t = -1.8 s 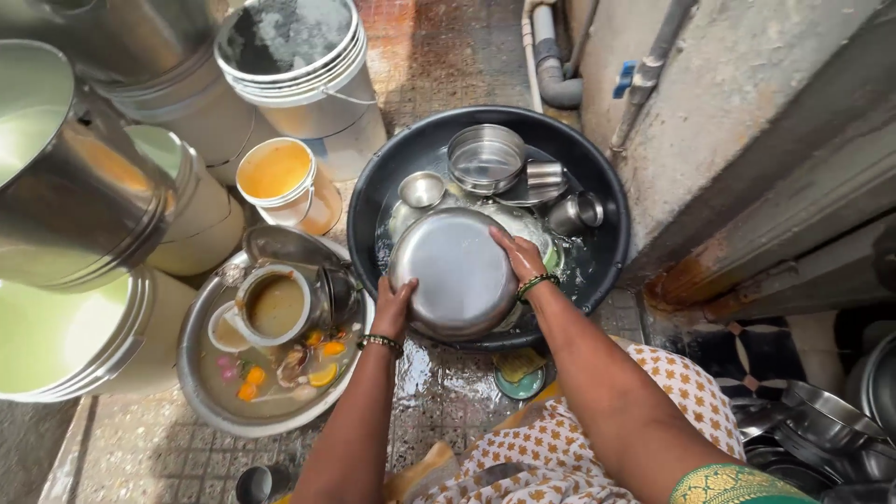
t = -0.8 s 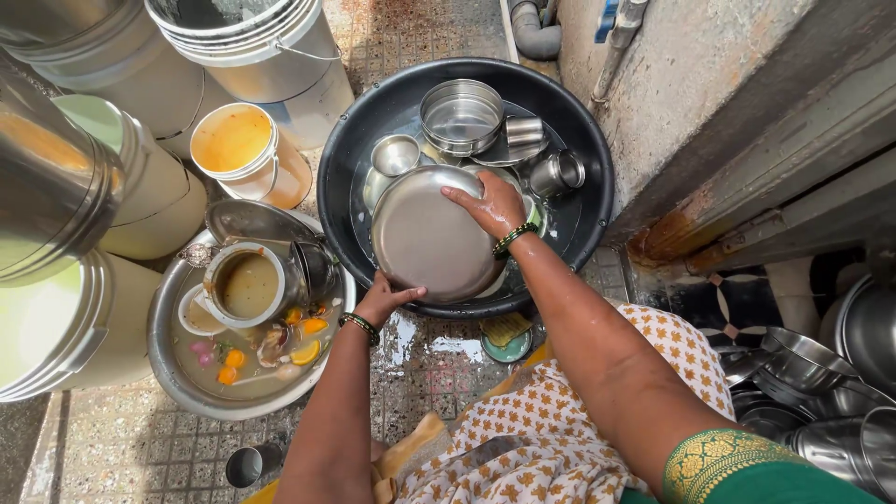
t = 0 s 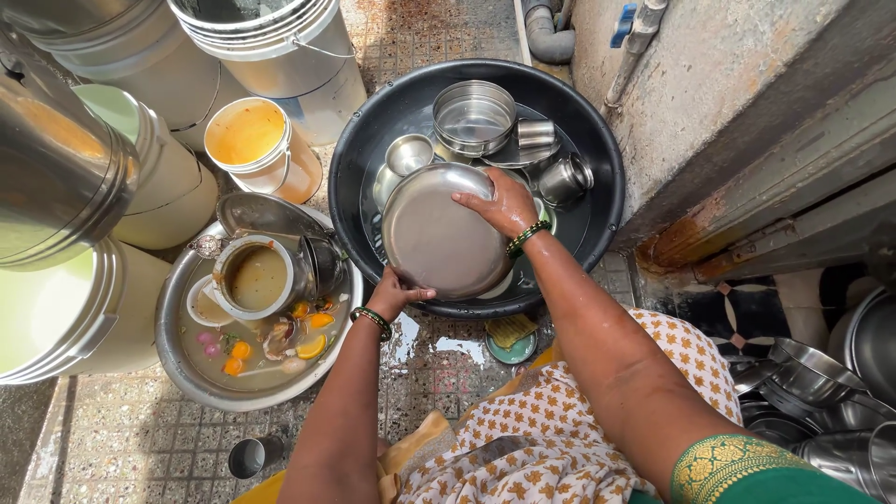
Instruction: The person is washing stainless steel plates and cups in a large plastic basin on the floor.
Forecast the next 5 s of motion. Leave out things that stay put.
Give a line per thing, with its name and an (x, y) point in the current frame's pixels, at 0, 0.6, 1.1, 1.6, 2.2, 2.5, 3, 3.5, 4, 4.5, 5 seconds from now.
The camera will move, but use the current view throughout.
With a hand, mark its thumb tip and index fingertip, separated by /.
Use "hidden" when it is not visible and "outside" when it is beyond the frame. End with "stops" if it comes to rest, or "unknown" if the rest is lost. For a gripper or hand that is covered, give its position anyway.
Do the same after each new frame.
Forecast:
large steel plate: (447, 231) (451, 229) (771, 236) (887, 398) (778, 382) (773, 362) (827, 301) (746, 354) (737, 367) (747, 350) (747, 350)
small steel bowl: hidden hidden hidden hidden (826, 323) (826, 323) (826, 323) (826, 323) (826, 323) (802, 332) (793, 328)
left hand: (432, 293)/(408, 263) (439, 287)/(410, 261) (439, 311)/(423, 284) (435, 320)/(429, 275) (434, 319)/(423, 276) (431, 319)/(422, 275) (436, 321)/(427, 278) (438, 323)/(428, 279) (437, 326)/(428, 280) (436, 322)/(426, 283) (441, 320)/(430, 282)
right hand: (452, 201)/(476, 179) (463, 218)/(462, 182) (731, 246)/(757, 194) (835, 378)/(887, 339) (776, 369)/(813, 384) (749, 350)/(780, 347) (821, 290)/(856, 275) (733, 326)/(778, 328) (720, 353)/(771, 354) (768, 333)/(780, 337) (771, 358)/(767, 357)

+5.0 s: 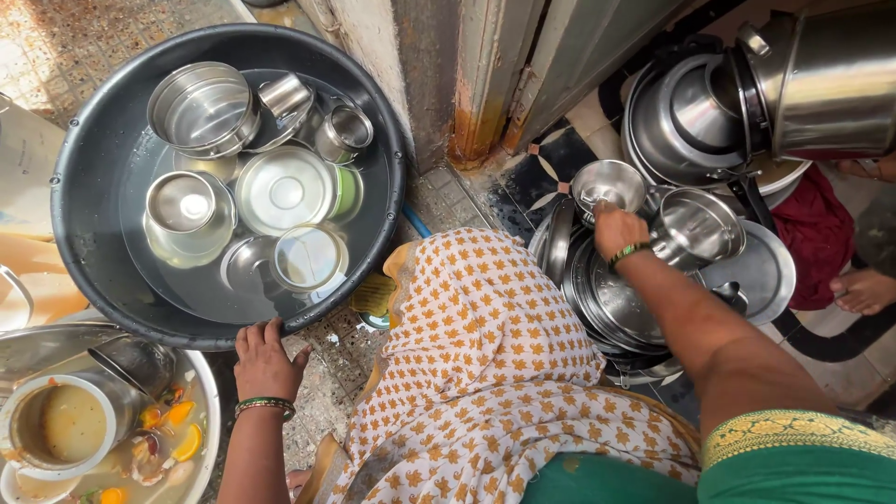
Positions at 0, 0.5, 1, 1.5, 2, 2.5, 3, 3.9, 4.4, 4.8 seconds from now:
round steel lid: (286, 192) (286, 192) (286, 192) (286, 192) (286, 192) (296, 190) (300, 192) (232, 230) (252, 276) (292, 257)
small steel bowl: (608, 190) (617, 198) (604, 223) stops
left hand: (310, 351)/(278, 320) (312, 346)/(279, 315) (318, 324)/(286, 319) (334, 321)/(300, 310) (342, 326)/(313, 312) (345, 337)/(316, 319) (344, 339)/(312, 319) (248, 278)/(204, 282) (231, 276)/(211, 289) (248, 266)/(237, 281)
right hand: (608, 219)/(606, 218) (604, 243)/(602, 222) (545, 175)/(543, 144) (352, 236)/(342, 219) (374, 190)/(376, 193) (351, 197)/(359, 203) (346, 195)/(355, 197) (274, 158)/(268, 145) (295, 232)/(284, 220) (323, 201)/(316, 195)

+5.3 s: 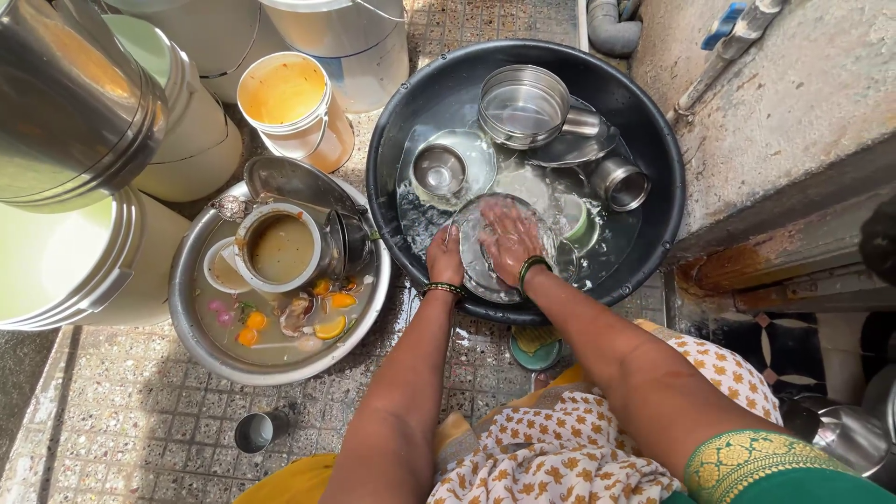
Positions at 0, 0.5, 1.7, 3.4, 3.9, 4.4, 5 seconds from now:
round steel lid: (500, 246) (499, 229) (803, 285) (795, 487) (795, 487) (795, 487) hidden
left hand: (455, 230)/(451, 229) (448, 227)/(449, 226) (498, 309)/(479, 279) (474, 311)/(467, 280) (476, 322)/(473, 279) (466, 313)/(460, 269) (488, 334)/(481, 289)
right hand: (471, 255)/(473, 217) (526, 226)/(545, 196) (831, 292)/(822, 260) unknown

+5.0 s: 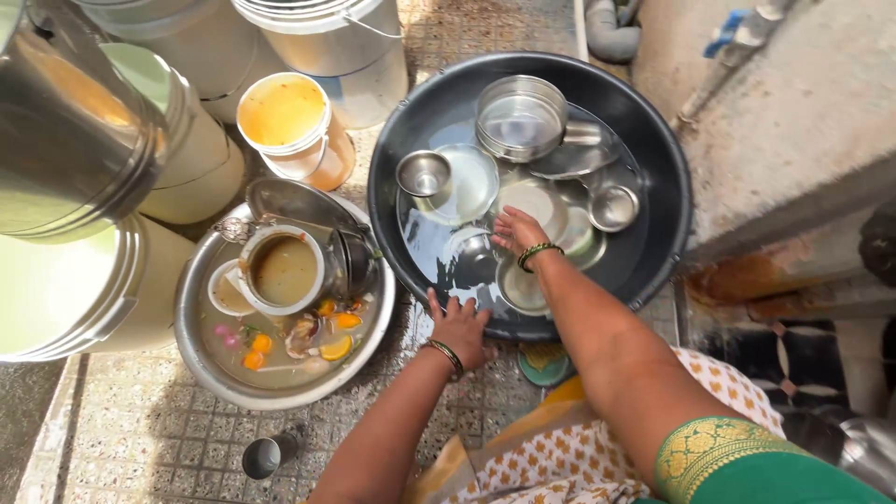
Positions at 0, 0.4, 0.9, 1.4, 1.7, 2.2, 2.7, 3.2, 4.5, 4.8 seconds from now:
scalloped steel plate: (459, 185) (462, 195) (509, 207) (499, 254) (503, 241) (516, 252) (514, 239) (532, 217) outside (792, 491)
left hand: (495, 356)/(486, 309) (507, 368)/(499, 321) (517, 327)/(487, 270) (485, 253)/(443, 244) (464, 246)/(449, 246) (471, 243)/(470, 239) (468, 241)/(458, 227) (505, 272)/(486, 246) (506, 309)/(498, 278) (508, 310)/(501, 278)
right hand: (501, 212)/(500, 210) (486, 205)/(490, 207) (544, 187)/(541, 174) (533, 236)/(535, 230) (538, 226)/(540, 216) (481, 263)/(477, 224) (550, 236)/(566, 222) (582, 218)/(567, 196) outside outside

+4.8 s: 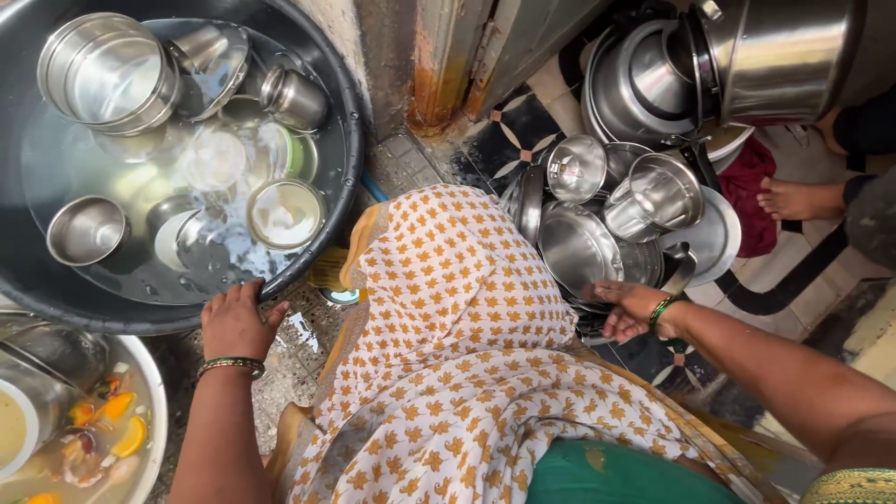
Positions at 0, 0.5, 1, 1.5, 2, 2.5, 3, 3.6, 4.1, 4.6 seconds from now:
scalloped steel plate: (214, 76) (214, 76) (214, 76) (205, 77) (194, 201) (182, 268) (238, 250) (222, 254) (170, 241) (280, 108)
left hand: (287, 306)/(259, 283) (295, 329)/(261, 304) (310, 338)/(278, 296) (304, 333)/(272, 292) (291, 300)/(228, 264) (213, 268)/(161, 288) (192, 268)/(195, 265) (171, 277)/(158, 270) (197, 275)/(158, 280) (264, 292)/(254, 285)
right hand: (602, 290)/(598, 283) (397, 153)/(383, 148) (231, 122)/(237, 105) (240, 51)/(228, 41) (201, 138)/(168, 126) (201, 251)/(179, 244) (223, 226)/(198, 198) (246, 255)/(213, 226) (187, 209)/(182, 192) (336, 76)/(295, 63)

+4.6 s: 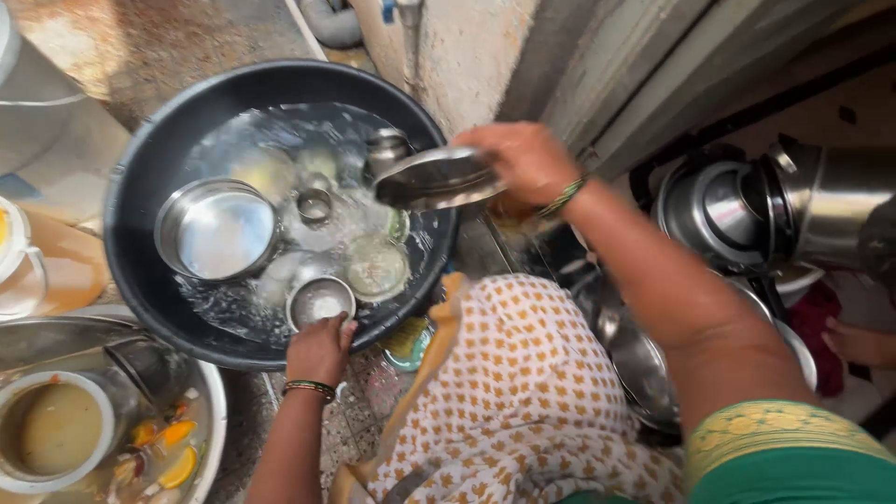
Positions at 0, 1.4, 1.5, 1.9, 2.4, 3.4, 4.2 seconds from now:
scalloped steel plate: (440, 178) (645, 357) stops
round ribbed steel container: (216, 230) (216, 230) (216, 230) (216, 230) (216, 230) (311, 249) (296, 190)
left hand: (354, 325)/(344, 316) (359, 351)/(337, 318) (359, 352)/(339, 319) (353, 344)/(330, 327) (343, 359)/(317, 331) (344, 354)/(325, 328) (341, 349)/(324, 320)
right hand: (484, 160)/(457, 146) (656, 352)/(650, 351) (673, 340)/(669, 331) (592, 180)/(584, 155) (270, 283)/(240, 251) (347, 289)/(338, 286) (321, 233)/(319, 220)

